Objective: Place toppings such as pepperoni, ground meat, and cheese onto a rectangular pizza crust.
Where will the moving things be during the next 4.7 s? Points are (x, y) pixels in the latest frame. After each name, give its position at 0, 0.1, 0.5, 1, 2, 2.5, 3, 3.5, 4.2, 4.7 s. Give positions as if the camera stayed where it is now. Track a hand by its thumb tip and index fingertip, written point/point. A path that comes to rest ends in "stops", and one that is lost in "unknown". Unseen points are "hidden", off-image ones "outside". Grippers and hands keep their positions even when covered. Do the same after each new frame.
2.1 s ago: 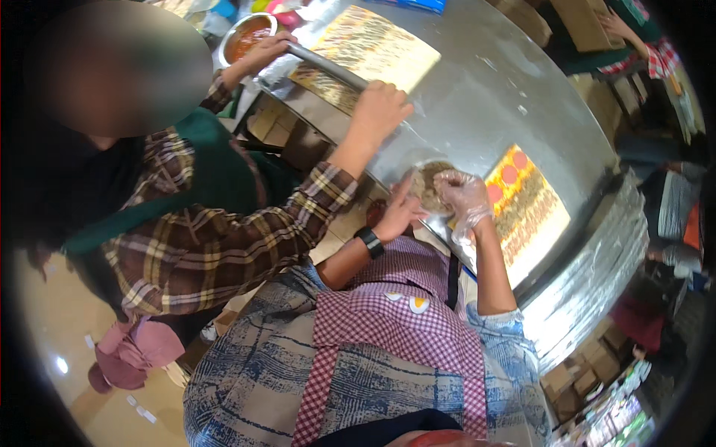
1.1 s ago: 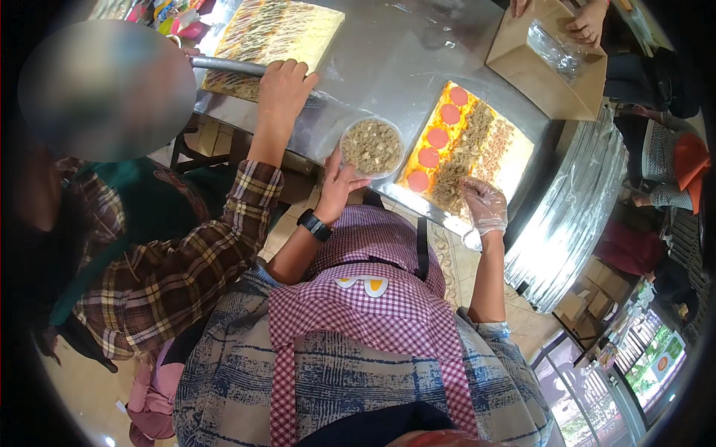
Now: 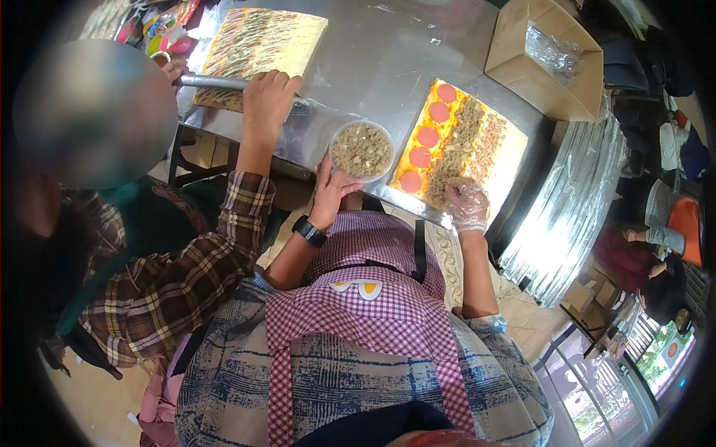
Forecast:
clear plastic tub of ground meat: (361, 151) (362, 150) (359, 153) (359, 155) (356, 151) (356, 151) (356, 151) (356, 151) (356, 147) (356, 167)
clear plastic glove: (468, 205) (474, 197) (483, 151) (480, 131) (399, 157) (376, 202) (355, 162) (356, 161) (354, 147) (354, 165)
left hand: (341, 167)/(333, 149) (341, 171)/(333, 150) (341, 171)/(334, 151) (336, 172)/(330, 153) (383, 221)/(366, 192) (346, 193)/(341, 189) (327, 161)/(324, 159) (343, 164)/(336, 149) (348, 167)/(343, 149) (344, 188)/(336, 168)
right hand: (451, 189)/(451, 183) (456, 180)/(456, 174) (467, 131)/(467, 129) (463, 114)/(465, 112) (385, 124)/(386, 114) (362, 210)/(358, 186) (424, 175)/(422, 164) (441, 200)/(440, 192) (443, 198)/(442, 192) (448, 154)/(442, 147)

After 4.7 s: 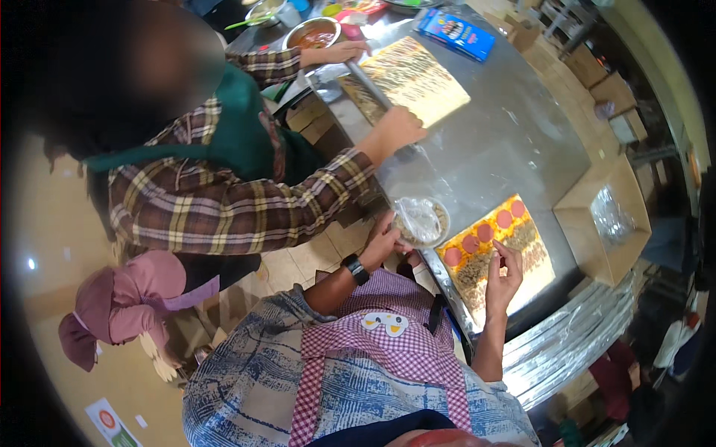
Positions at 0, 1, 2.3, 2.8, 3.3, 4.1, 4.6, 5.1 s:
clear plastic tub of ground meat: (421, 221) (312, 274) (333, 264) (335, 268) stops
clear plastic glove: (417, 219) (313, 272) (329, 263) (333, 267) stops
left hand: (399, 231)/(401, 211) (297, 285)/(299, 267) (319, 280)/(318, 261) (320, 284)/(321, 265) stops
right hand: (496, 255)/(496, 246) (368, 254)/(368, 248) (396, 221)/(394, 199) stops

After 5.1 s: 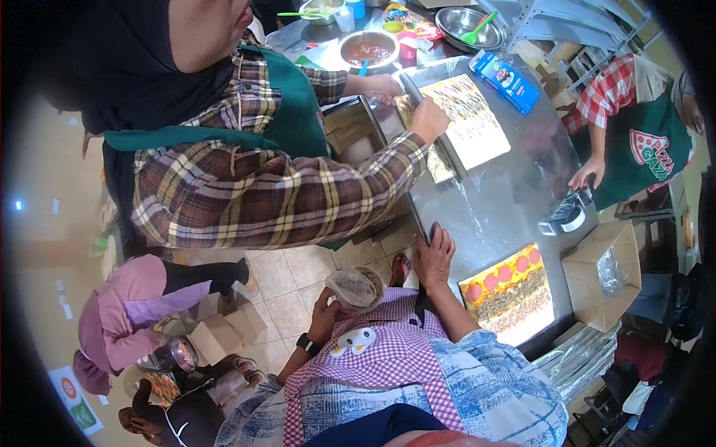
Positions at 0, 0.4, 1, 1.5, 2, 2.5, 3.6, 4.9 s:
clear plastic tub of ground meat: (359, 289) (359, 291) (359, 288) (360, 289) (359, 291) (360, 291) (349, 290) (192, 220)
clear plastic glove: (352, 287) (353, 289) (354, 287) (355, 288) (354, 290) (355, 291) (341, 290) (181, 218)
left hand: (339, 305)/(338, 286) (339, 304)/(338, 285) (339, 304)/(340, 285) (340, 305)/(340, 285) (339, 305)/(339, 286) (341, 305)/(340, 287) (332, 302)/(333, 283) (199, 238)/(200, 226)
right hand: (420, 251)/(419, 235) (419, 254)/(420, 238) (419, 252)/(418, 238) (420, 250)/(420, 238) (420, 252)/(419, 239) (420, 253)/(420, 238) (422, 253)/(425, 243) (237, 201)/(234, 196)

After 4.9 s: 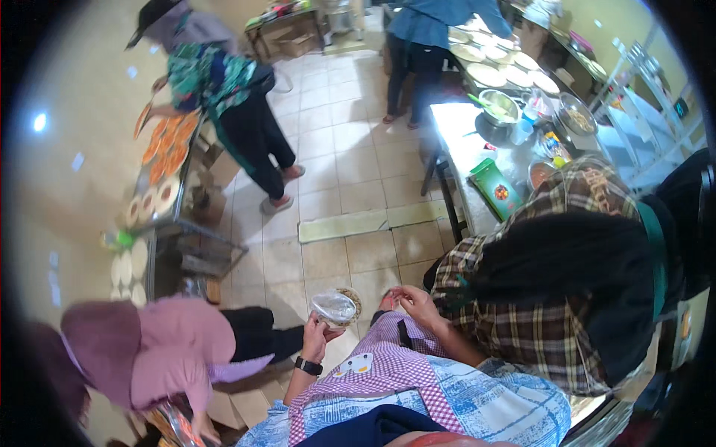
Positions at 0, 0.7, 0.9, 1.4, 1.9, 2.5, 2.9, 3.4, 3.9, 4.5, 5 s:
clear plastic tub of ground meat: (338, 307) (428, 169) (463, 155) (505, 163) (513, 150) stops
clear plastic glove: (332, 306) (427, 159) (462, 145) (506, 155) (515, 142) stops
clear plastic glove: hidden (537, 142) (537, 142) (537, 142) (537, 142) (537, 148) (536, 137) (517, 156) (514, 170) (501, 194) (506, 183)
left hand: (327, 324)/(326, 307) (410, 171)/(419, 163) (449, 153)/(455, 147) (495, 164)/(502, 156) (501, 157)/(504, 157) (535, 159)/(538, 154) (535, 125)/(537, 128) (505, 146)/(515, 142) (504, 161)/(509, 158) (493, 175)/(501, 174) (484, 173)/(492, 173)
right hand: (402, 298)/(396, 290) (437, 241)/(437, 235) (448, 227)/(450, 221) (469, 224)/(470, 222) (471, 220)/(473, 220) (468, 217)/(471, 218) (510, 177)/(525, 184) (508, 170)/(512, 174) (493, 168)/(506, 163) (475, 178)/(488, 188) (498, 185)/(500, 179)

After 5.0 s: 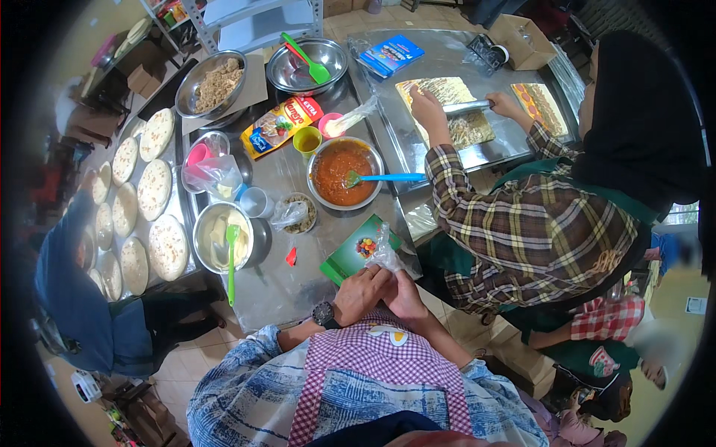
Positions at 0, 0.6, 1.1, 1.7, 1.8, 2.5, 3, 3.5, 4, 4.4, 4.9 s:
clear plastic glove: (390, 254) (405, 249) (402, 264) (401, 280) (400, 279) (399, 290) (404, 295) (451, 343) (454, 374) (506, 357) (562, 330)
left hand: (385, 289)/(384, 277) (391, 287)/(388, 279) (393, 303)/(393, 297) (393, 315)/(394, 312) (392, 318)/(392, 315) (395, 334)/(392, 330) (394, 331)/(394, 326) (407, 325)/(405, 329) (508, 346)/(505, 346) (547, 308)/(543, 311) (576, 248)/(573, 250)
right hand: (393, 264)/(375, 256) (388, 264)/(391, 255) (401, 256)/(401, 239) (418, 254)/(394, 240) (416, 257)/(395, 242) (417, 261)/(391, 255) (419, 272)/(402, 272) (456, 330)/(454, 334) (464, 363)/(460, 366) (517, 405)/(518, 404) (563, 319)/(567, 320)

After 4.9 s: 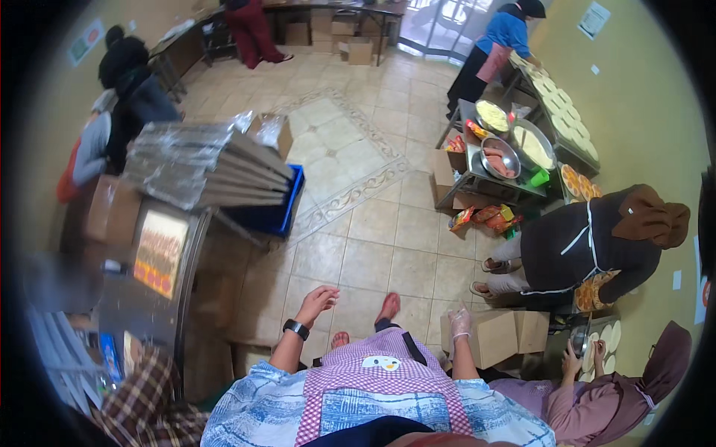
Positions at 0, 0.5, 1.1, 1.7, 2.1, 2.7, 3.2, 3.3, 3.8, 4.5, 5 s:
clear plastic glove: (460, 324) (471, 217) (495, 150) (489, 133) (494, 139) (506, 140) (458, 127) (445, 125) (355, 112) (181, 189) (163, 198)
handful of shredded cheese: hidden hidden hidden hidden hidden hidden hidden hidden (336, 109) (164, 201) (157, 208)
left hand: (331, 291)/(337, 291) (317, 308)/(313, 306) (336, 155)/(336, 155) (361, 178)/(360, 183) (376, 166)/(374, 170) (383, 174)/(382, 179) (381, 202)/(379, 206) (380, 221)/(379, 224) (382, 309)/(382, 307) (286, 324)/(285, 324) (194, 355)/(205, 365)
right hand: (447, 313)/(460, 301) (462, 210)/(472, 200) (490, 147)/(492, 141) (482, 130)/(488, 125) (488, 133)/(491, 131) (473, 129)/(475, 127) (414, 92)/(410, 90) (406, 90)/(401, 88) (338, 101)/(330, 107) (159, 193)/(159, 201) (157, 209)/(155, 210)

